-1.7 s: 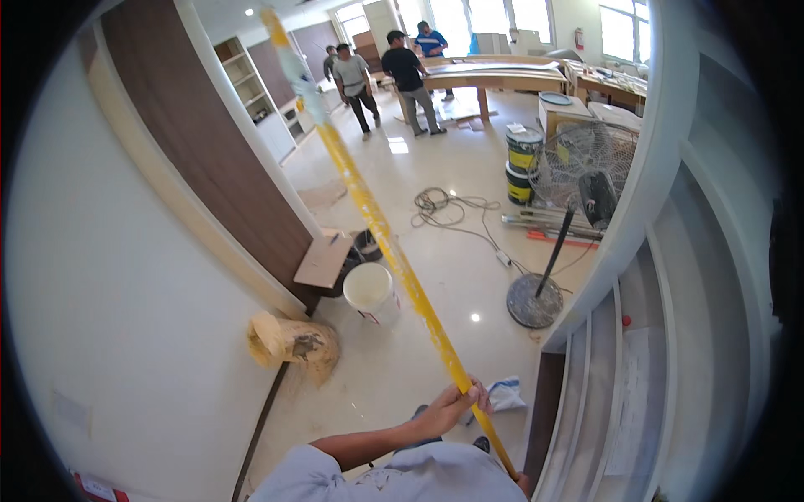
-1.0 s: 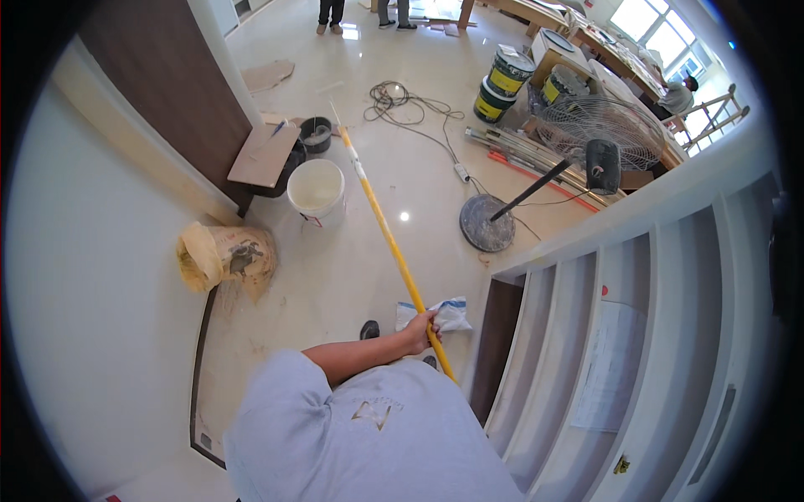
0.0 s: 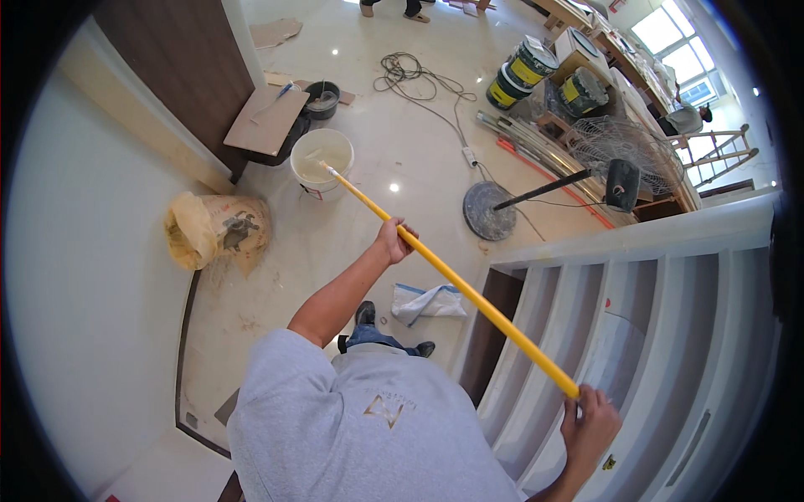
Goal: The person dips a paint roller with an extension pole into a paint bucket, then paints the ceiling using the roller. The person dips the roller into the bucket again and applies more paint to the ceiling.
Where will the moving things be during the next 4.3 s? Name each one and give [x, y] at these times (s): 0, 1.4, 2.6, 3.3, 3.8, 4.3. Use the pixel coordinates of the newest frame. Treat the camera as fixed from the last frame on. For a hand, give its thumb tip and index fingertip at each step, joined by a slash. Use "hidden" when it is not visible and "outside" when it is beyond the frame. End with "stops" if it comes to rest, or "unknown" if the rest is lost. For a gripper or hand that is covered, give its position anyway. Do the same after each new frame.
paint roller with yellow extension pole: [415, 242] [401, 220] [417, 259] [449, 363] [435, 356] [384, 209]
left hand: [401, 216]/[403, 222] [394, 206]/[401, 208] [405, 242]/[412, 242] [462, 365]/[463, 366] [450, 359]/[451, 365] [451, 363]/[446, 360]
right hand: [569, 397]/[583, 390] [574, 338]/[591, 324] [561, 400]/[574, 388] [541, 497]/[547, 496] [520, 488]/[523, 488] [483, 441]/[487, 443]

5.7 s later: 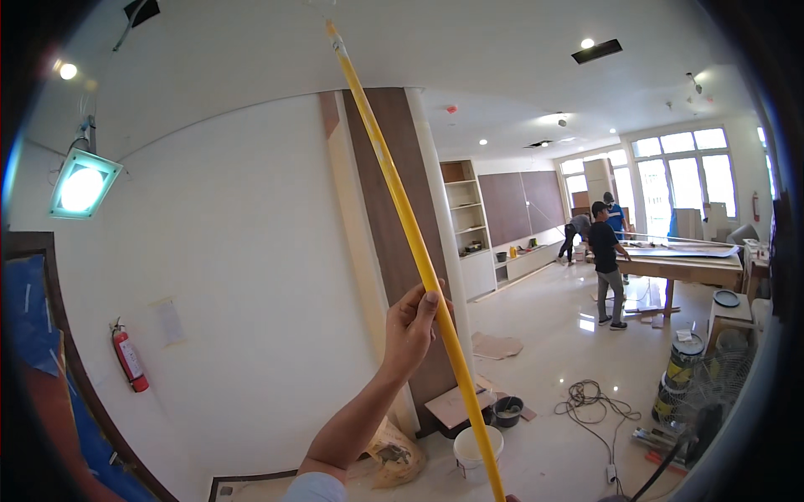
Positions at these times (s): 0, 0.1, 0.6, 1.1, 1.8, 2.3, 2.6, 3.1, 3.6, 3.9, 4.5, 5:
paint roller with yellow extension pole: [415, 238] [407, 237] [379, 242] [356, 245] [332, 244] [325, 241] [325, 239] [362, 254] [418, 248] [432, 248] [364, 260] [327, 256]
left hand: [432, 291]/[443, 286] [431, 303]/[439, 294] [403, 305]/[410, 293] [368, 276]/[377, 271] [333, 230]/[340, 235] [321, 218]/[329, 222] [326, 224]/[333, 228] [374, 279]/[378, 278] [434, 431]/[425, 329] [445, 452]/[442, 351] [368, 302]/[387, 277] [354, 291]/[353, 277]
right hand: outside [494, 500]/outside [471, 481]/[472, 481] [439, 448]/[442, 453] [377, 360]/[387, 366] [359, 337]/[371, 343] [371, 359]/[382, 367] [451, 472]/[455, 473] outside outside outside [391, 413]/[404, 417]

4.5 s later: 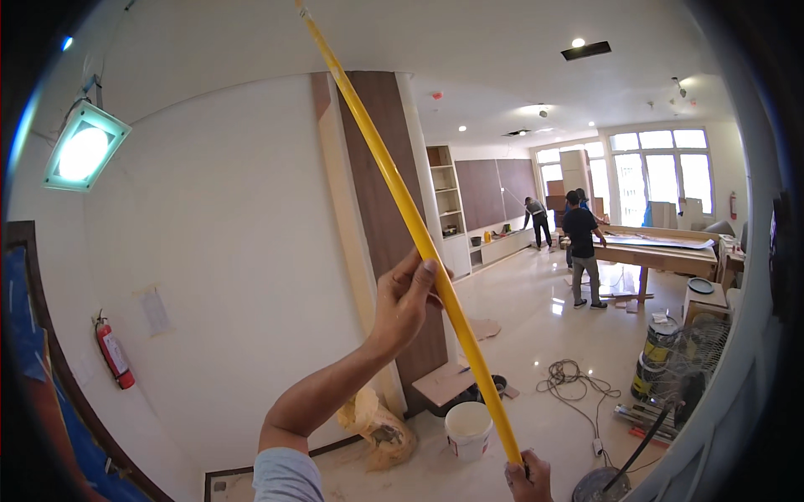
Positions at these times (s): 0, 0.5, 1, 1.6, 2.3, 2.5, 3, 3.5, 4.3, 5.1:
paint roller with yellow extension pole: [415, 223] [360, 224] [333, 210] [353, 219] [447, 219] [475, 221] [509, 229] [499, 217] [405, 209] [370, 198]
left hand: [433, 259]/[441, 239] [388, 258]/[385, 245] [346, 220]/[348, 216] [377, 260]/[377, 242] [505, 428]/[490, 336] [526, 453]/[520, 354] [548, 481]/[554, 380] [554, 354]/[556, 327] [416, 223]/[425, 224] [376, 201]/[383, 206]
right hand: [511, 462]/[514, 467] [428, 376]/[438, 380] [378, 313]/[389, 318] [417, 364]/[428, 367] [530, 474]/[520, 477] [546, 487]/[534, 488] outside [568, 465]/[563, 470] [472, 346]/[480, 348] [420, 286]/[427, 294]

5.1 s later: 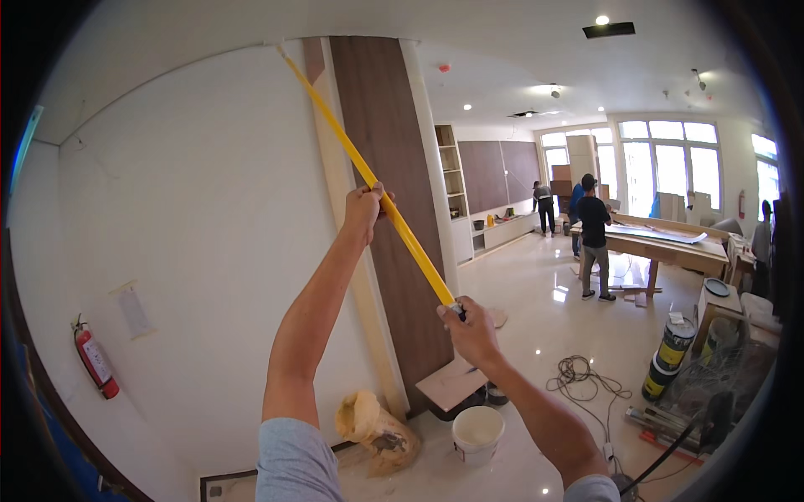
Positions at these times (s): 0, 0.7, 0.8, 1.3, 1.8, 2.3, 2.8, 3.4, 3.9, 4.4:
paint roller with yellow extension pole: [368, 176] [450, 179] [477, 179] [639, 195] [624, 225] [513, 213] [378, 190] [344, 177] [375, 242] [543, 406]
left hand: [377, 180]/[386, 188] [518, 283]/[517, 280] [565, 330]/[560, 313] unknown
right hand: [441, 305]/[450, 314] [551, 429]/[553, 425] [571, 452]/[570, 450] outside outside [594, 495]/[594, 492] [483, 379]/[493, 387] [435, 318]/[445, 329] outside outside

